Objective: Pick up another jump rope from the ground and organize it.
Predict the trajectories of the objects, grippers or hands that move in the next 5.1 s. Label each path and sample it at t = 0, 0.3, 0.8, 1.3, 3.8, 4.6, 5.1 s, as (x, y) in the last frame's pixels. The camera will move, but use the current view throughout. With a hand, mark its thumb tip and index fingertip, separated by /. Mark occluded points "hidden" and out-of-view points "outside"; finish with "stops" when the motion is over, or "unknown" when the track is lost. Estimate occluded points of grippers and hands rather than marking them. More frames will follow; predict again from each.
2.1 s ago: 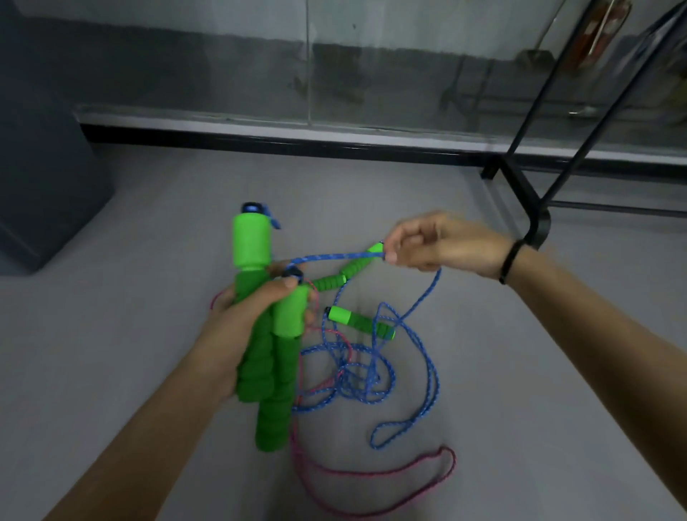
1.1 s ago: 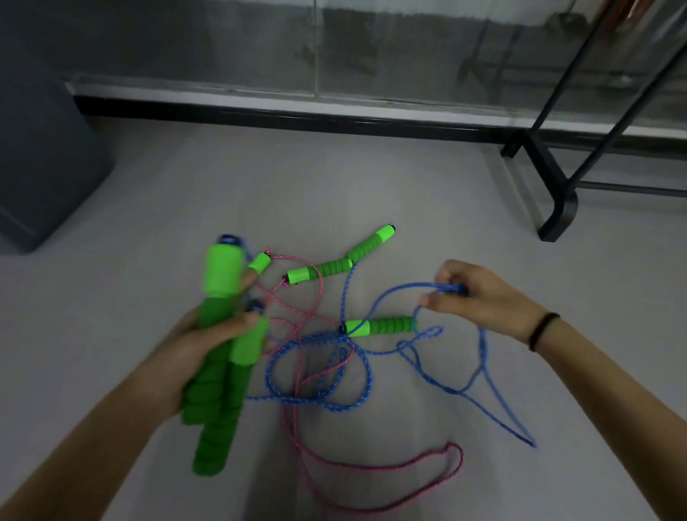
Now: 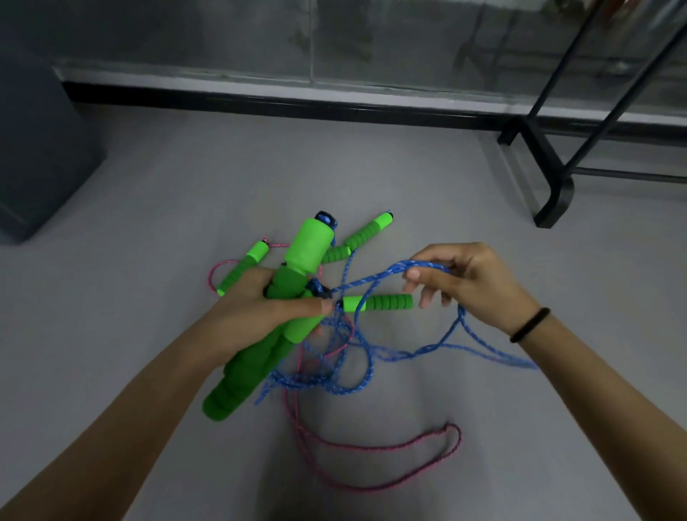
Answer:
blue jump rope with green handles: (281, 312) (228, 293) (185, 326) (144, 356) hidden hidden hidden
left hand: (337, 311)/(323, 305) (265, 269)/(264, 270) unknown
right hand: (406, 271)/(405, 278) (509, 231)/(496, 235) unknown

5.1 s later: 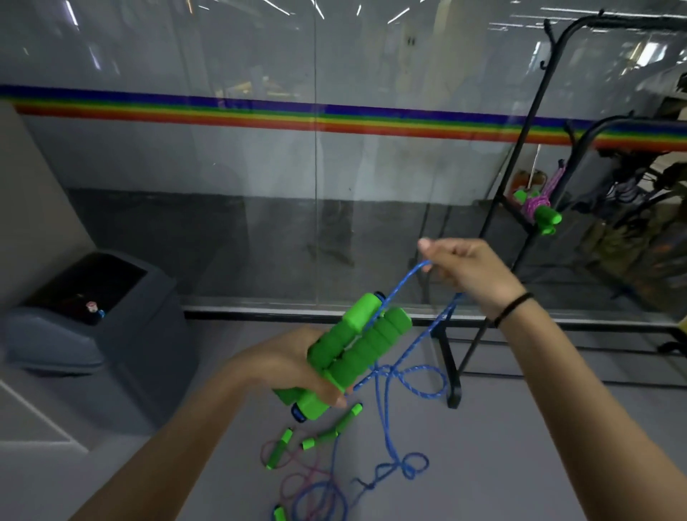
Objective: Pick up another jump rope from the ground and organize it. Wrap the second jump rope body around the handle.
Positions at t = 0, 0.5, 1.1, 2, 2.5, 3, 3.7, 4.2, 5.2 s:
blue jump rope with green handles: (352, 349) (281, 306) (316, 371) (179, 266) hidden hidden (323, 361) (290, 276) (336, 355)
left hand: (340, 408)/(351, 375) (305, 352)/(314, 314) (306, 351)/(314, 341) unknown
right hand: (419, 240)/(426, 267) (455, 357)/(457, 365) (360, 368)/(340, 334) (460, 415)/(471, 428) unknown

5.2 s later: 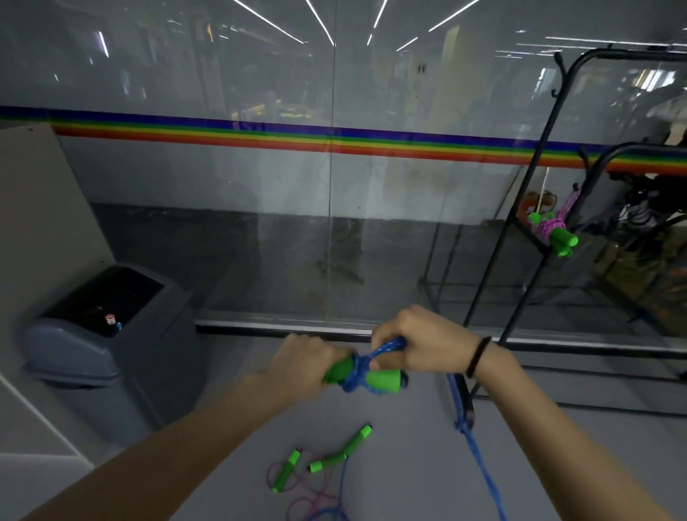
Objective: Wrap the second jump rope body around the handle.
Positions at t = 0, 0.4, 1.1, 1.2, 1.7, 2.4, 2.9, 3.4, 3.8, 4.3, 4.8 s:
blue jump rope with green handles: (361, 374) (361, 307) (374, 395) (384, 400) (349, 298) (383, 392) (339, 317) (377, 427) (387, 357) (352, 330) (367, 325)
left hand: (336, 371)/(354, 349) (376, 348)/(360, 312) (355, 394)/(357, 377) (368, 411)/(361, 393) (364, 330)/(338, 322) (374, 414)/(373, 388) (352, 341)/(329, 337) (359, 439)/(358, 413) (385, 421)/(388, 388) (367, 379)/(387, 363) (387, 377)/(405, 367)
right hand: (365, 362)/(370, 358) (401, 344)/(407, 371) (372, 360)/(381, 352) (376, 348)/(385, 352) (392, 338)/(398, 370) (384, 351)/(392, 356) (371, 369)/(379, 396) (387, 409)/(386, 402) (390, 363)/(405, 363) (405, 344)/(409, 351) (387, 348)/(385, 308)

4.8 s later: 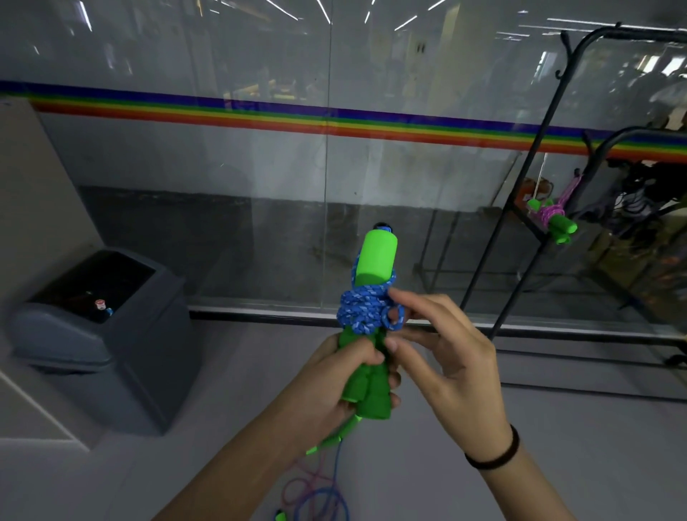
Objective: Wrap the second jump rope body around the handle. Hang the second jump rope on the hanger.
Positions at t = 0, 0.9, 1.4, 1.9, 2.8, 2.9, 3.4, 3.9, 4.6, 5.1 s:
blue jump rope with green handles: (367, 312) (372, 325) (366, 331) (358, 327) (361, 345) (363, 344) (348, 367) (325, 381) (346, 370) hidden
left hand: (387, 366)/(406, 355) (400, 383)/(400, 368) (392, 393)/(420, 365) (374, 406)/(405, 374) (385, 402)/(395, 389) (387, 399)/(399, 394) (360, 425)/(363, 403) (345, 442)/(346, 429) (364, 409)/(367, 372) unknown
right hand: (388, 335)/(386, 294) (402, 320)/(394, 311) (400, 335)/(397, 333) (389, 336)/(389, 336) (389, 344)/(402, 346) (391, 343)/(396, 337) (379, 372)/(391, 369) (409, 376)/(438, 367) (368, 344)/(379, 333) unknown

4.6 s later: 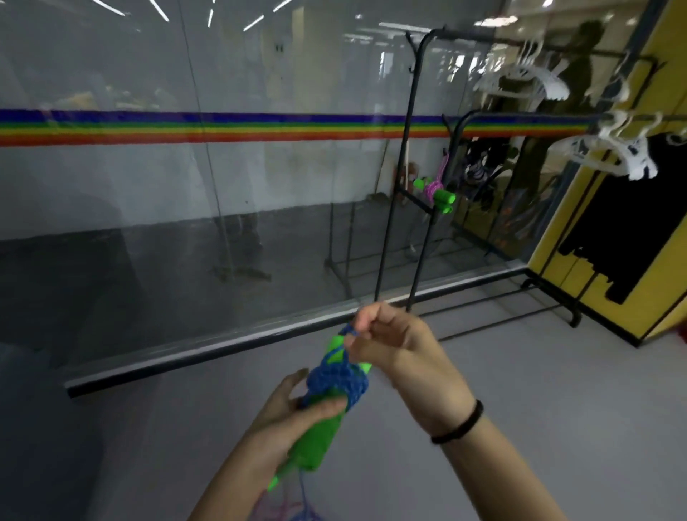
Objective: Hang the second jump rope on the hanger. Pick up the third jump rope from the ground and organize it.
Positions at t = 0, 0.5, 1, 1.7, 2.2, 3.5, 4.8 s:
blue jump rope with green handles: (335, 387) hidden hidden (415, 194) (431, 190) (425, 175) (425, 175)

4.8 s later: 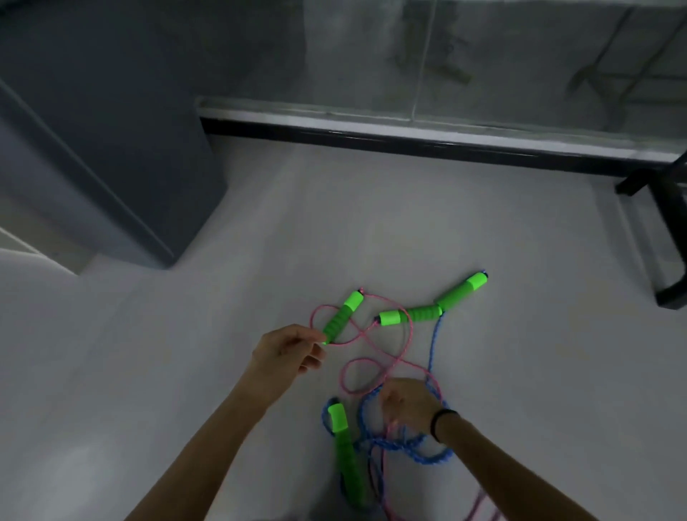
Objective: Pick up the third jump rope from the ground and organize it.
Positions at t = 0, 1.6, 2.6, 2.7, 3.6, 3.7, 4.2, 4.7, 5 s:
blue jump rope with green handles: (399, 435) (373, 413) (391, 413) (392, 413) hidden hidden hidden hidden hidden
left hand: (306, 343)/(325, 342) (316, 378)/(313, 378) (351, 392)/(353, 390) (351, 394)/(353, 389) unknown
right hand: (384, 407)/(384, 412) (435, 362)/(422, 344) outside outside unknown

